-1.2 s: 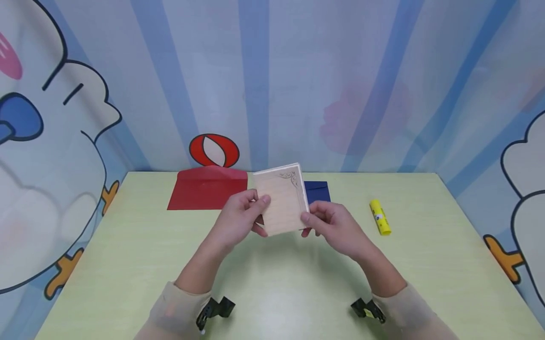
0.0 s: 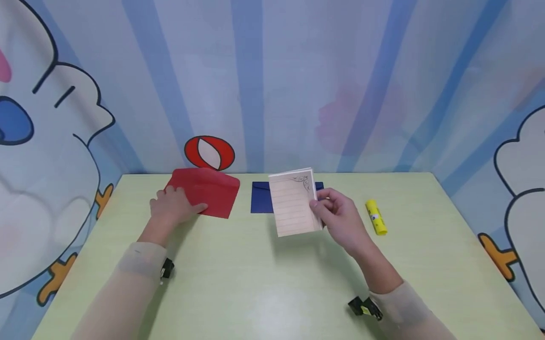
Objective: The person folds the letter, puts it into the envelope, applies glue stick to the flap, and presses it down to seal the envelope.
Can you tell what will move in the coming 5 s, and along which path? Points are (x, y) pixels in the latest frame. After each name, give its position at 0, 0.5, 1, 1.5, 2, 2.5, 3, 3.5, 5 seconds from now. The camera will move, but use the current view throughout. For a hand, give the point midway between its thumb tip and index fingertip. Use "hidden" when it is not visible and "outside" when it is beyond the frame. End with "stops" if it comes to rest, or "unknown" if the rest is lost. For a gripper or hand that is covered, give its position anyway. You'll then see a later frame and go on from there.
folded cream letter paper: (295, 202) (296, 202) (295, 202) (295, 203) (293, 204) (294, 202) (300, 189) (303, 187) (295, 207)
red envelope: (201, 193) (216, 228) (243, 256) (244, 261) (242, 259) (246, 231) (255, 200) (261, 199) (271, 211)
left hand: (198, 201) (205, 226) (230, 241) (222, 242) (217, 237) (226, 198) (233, 176) (238, 176) (247, 182)

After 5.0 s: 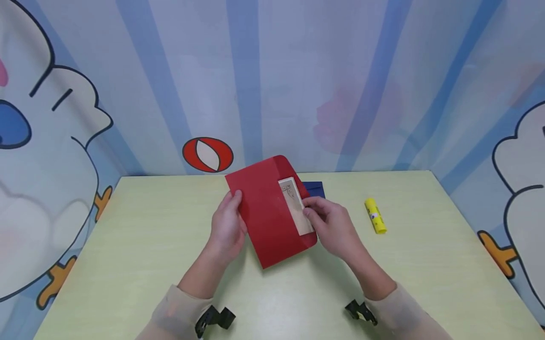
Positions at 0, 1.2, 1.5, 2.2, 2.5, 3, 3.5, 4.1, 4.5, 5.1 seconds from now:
red envelope: (270, 212) (267, 209) (268, 210) (272, 212) (272, 212) (268, 197) (275, 196) (278, 218) (280, 238) (284, 259)
left hand: (246, 183) (244, 184) (244, 185) (249, 186) (250, 188) (239, 185) (237, 186) (239, 201) (239, 222) (243, 238)
right hand: (299, 205) (289, 211) (289, 213) (287, 217) (288, 214) (308, 194) (313, 193) (315, 198) (316, 216) (318, 236)

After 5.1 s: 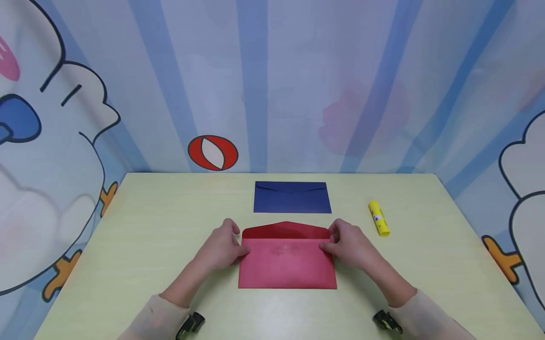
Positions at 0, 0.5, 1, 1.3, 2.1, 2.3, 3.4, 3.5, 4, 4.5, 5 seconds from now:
yellow glue stick: (380, 220) (380, 220) (380, 220) (378, 219) (374, 215) (360, 207) (286, 217) (284, 216) (281, 216) stops
yellow glue stick cap: (374, 205) (374, 205) (374, 205) (374, 205) (371, 202) (358, 190) (306, 207) (303, 208) (299, 213) stops
left hand: (246, 236) (250, 240) (245, 226) (246, 208) (255, 187) (259, 190) (288, 215) (285, 214) (282, 215) stops
right hand: (321, 236) (319, 238) (335, 219) (360, 204) (366, 211) (352, 200) (289, 211) (290, 208) (295, 207) stops

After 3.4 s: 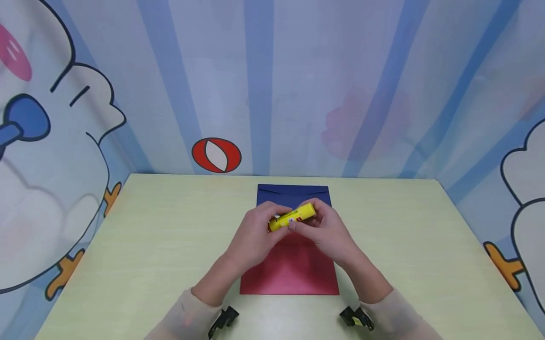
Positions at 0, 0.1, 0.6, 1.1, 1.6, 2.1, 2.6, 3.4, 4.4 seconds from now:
yellow glue stick: (290, 218) (288, 217) (284, 218) (281, 217) (282, 218) (280, 216) (280, 217) (275, 211) (275, 212)
yellow glue stick cap: (309, 210) (306, 210) (302, 215) (300, 214) (301, 216) (300, 213) (301, 213) (318, 202) (377, 214)
left hand: (290, 217) (288, 216) (285, 217) (281, 217) (282, 217) (280, 215) (279, 216) (275, 210) (277, 211)
right hand: (292, 213) (292, 211) (297, 209) (294, 211) (297, 211) (295, 210) (295, 211) (312, 202) (366, 210)

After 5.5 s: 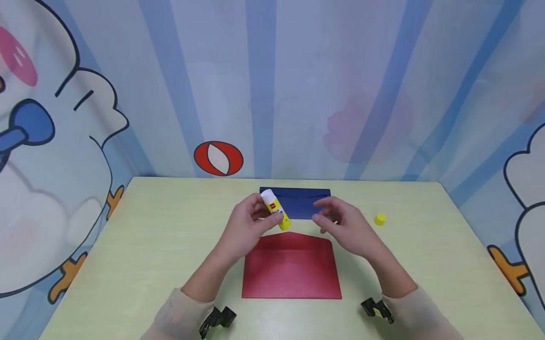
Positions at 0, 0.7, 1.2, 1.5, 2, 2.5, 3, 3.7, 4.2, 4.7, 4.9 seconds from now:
yellow glue stick: (276, 210) (279, 209) (279, 209) (278, 208) (278, 209) (278, 208) (278, 208) (279, 209) (283, 212) (311, 203) (310, 219)
left hand: (279, 206) (279, 206) (280, 206) (279, 205) (279, 205) (279, 204) (279, 204) (280, 205) (283, 208) (278, 223) (273, 238)
right hand: (310, 209) (289, 216) (290, 214) (289, 215) (287, 215) (287, 217) (286, 215) (286, 218) (290, 213) (313, 200) (307, 214)

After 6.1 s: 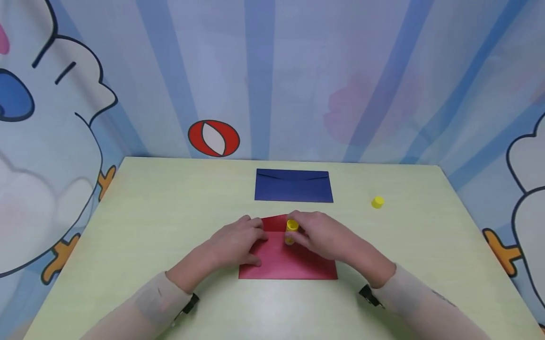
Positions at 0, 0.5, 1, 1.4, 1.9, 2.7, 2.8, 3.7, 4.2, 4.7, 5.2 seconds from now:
yellow glue stick: (291, 232) (290, 234) (290, 233) (300, 233) (279, 233) (296, 234) (287, 235) (302, 225) (301, 189) (293, 178) (291, 179)
left hand: (264, 247) (265, 247) (264, 247) (265, 247) (265, 247) (265, 247) (265, 247) (264, 246) (283, 208) (290, 178) (289, 176)
right hand: (285, 229) (285, 230) (284, 230) (292, 229) (275, 229) (289, 230) (282, 231) (297, 219) (307, 188) (299, 183) (296, 183)

